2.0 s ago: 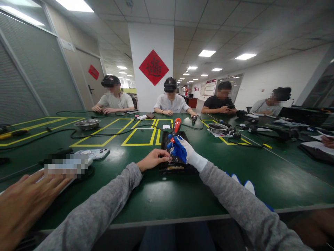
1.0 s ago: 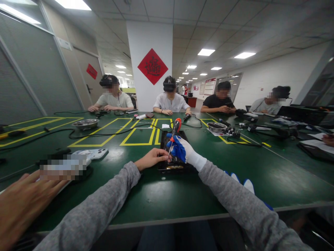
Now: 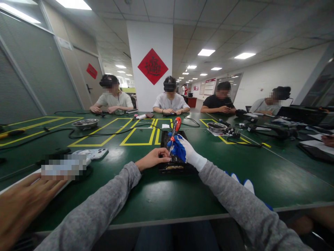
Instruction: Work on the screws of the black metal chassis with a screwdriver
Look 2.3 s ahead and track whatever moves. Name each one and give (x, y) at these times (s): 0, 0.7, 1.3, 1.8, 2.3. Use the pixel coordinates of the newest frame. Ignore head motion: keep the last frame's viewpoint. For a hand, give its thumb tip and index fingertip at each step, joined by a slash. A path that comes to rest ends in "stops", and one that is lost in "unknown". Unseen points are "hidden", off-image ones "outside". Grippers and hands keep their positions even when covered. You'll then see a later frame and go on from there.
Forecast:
red and black screwdriver: (174, 136) (173, 135) (173, 136) (174, 136) (188, 119)
left hand: (170, 160)/(169, 158) (170, 161)/(169, 160) (171, 159)/(170, 159) (167, 152)/(171, 156) (161, 153)/(166, 147)
right hand: (176, 137)/(172, 135) (175, 137)/(171, 136) (175, 137)/(171, 136) (177, 135)/(173, 135) (190, 112)/(186, 117)

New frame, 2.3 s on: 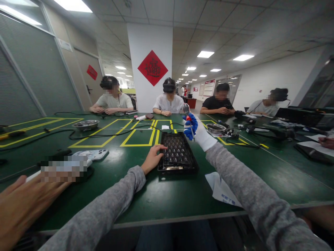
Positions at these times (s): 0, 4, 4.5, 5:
red and black screwdriver: (187, 121) (199, 144) (200, 130) (193, 135)
right hand: (189, 115)/(185, 120) (198, 140)/(198, 145) (200, 128)/(199, 130) (195, 132)/(192, 133)

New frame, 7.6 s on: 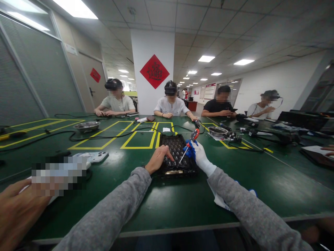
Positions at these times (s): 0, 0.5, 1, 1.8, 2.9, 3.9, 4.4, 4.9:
red and black screwdriver: (189, 144) (190, 143) (190, 143) (193, 138) (187, 139) stops
left hand: (167, 147)/(175, 160) (172, 149)/(180, 165) (171, 149)/(178, 165) (166, 147)/(172, 148) (181, 162)/(180, 163) stops
right hand: (192, 141)/(189, 142) (192, 141)/(188, 142) (193, 140)/(189, 141) (196, 138)/(194, 135) (189, 139)/(183, 140) stops

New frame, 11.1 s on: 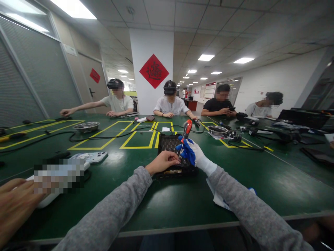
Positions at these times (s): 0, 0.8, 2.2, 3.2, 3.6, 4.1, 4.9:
red and black screwdriver: (184, 138) (186, 145) (185, 147) (185, 143) (184, 143) (184, 143) (191, 141)
left hand: (180, 163)/(180, 162) (161, 151)/(160, 151) (167, 155)/(165, 155) (165, 154)/(164, 152) (165, 155)/(165, 153) (166, 155)/(166, 152) (177, 151)/(179, 162)
right hand: (186, 140)/(181, 138) (184, 143)/(182, 141) (184, 145)/(181, 143) (183, 144)/(182, 140) (181, 146)/(180, 141) (181, 145)/(180, 138) (193, 138)/(187, 137)

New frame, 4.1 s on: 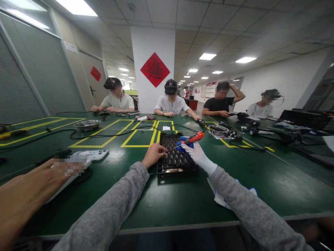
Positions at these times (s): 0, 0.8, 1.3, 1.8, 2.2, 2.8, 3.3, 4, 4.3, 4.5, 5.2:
red and black screwdriver: (185, 142) (192, 140) (191, 141) (191, 141) (193, 141) (194, 139) (188, 135) stops
left hand: (167, 154)/(167, 151) (178, 150)/(180, 161) (180, 153)/(182, 165) (181, 154)/(182, 166) (180, 153)/(182, 166) (184, 157)/(181, 159) (181, 156)/(180, 158) (182, 160)/(181, 161) stops
right hand: (182, 145)/(181, 137) (194, 137)/(188, 136) (192, 139)/(187, 138) (193, 139)/(187, 138) (194, 138)/(188, 137) (195, 136)/(189, 135) (188, 136)/(184, 135) (189, 138)/(184, 137) stops

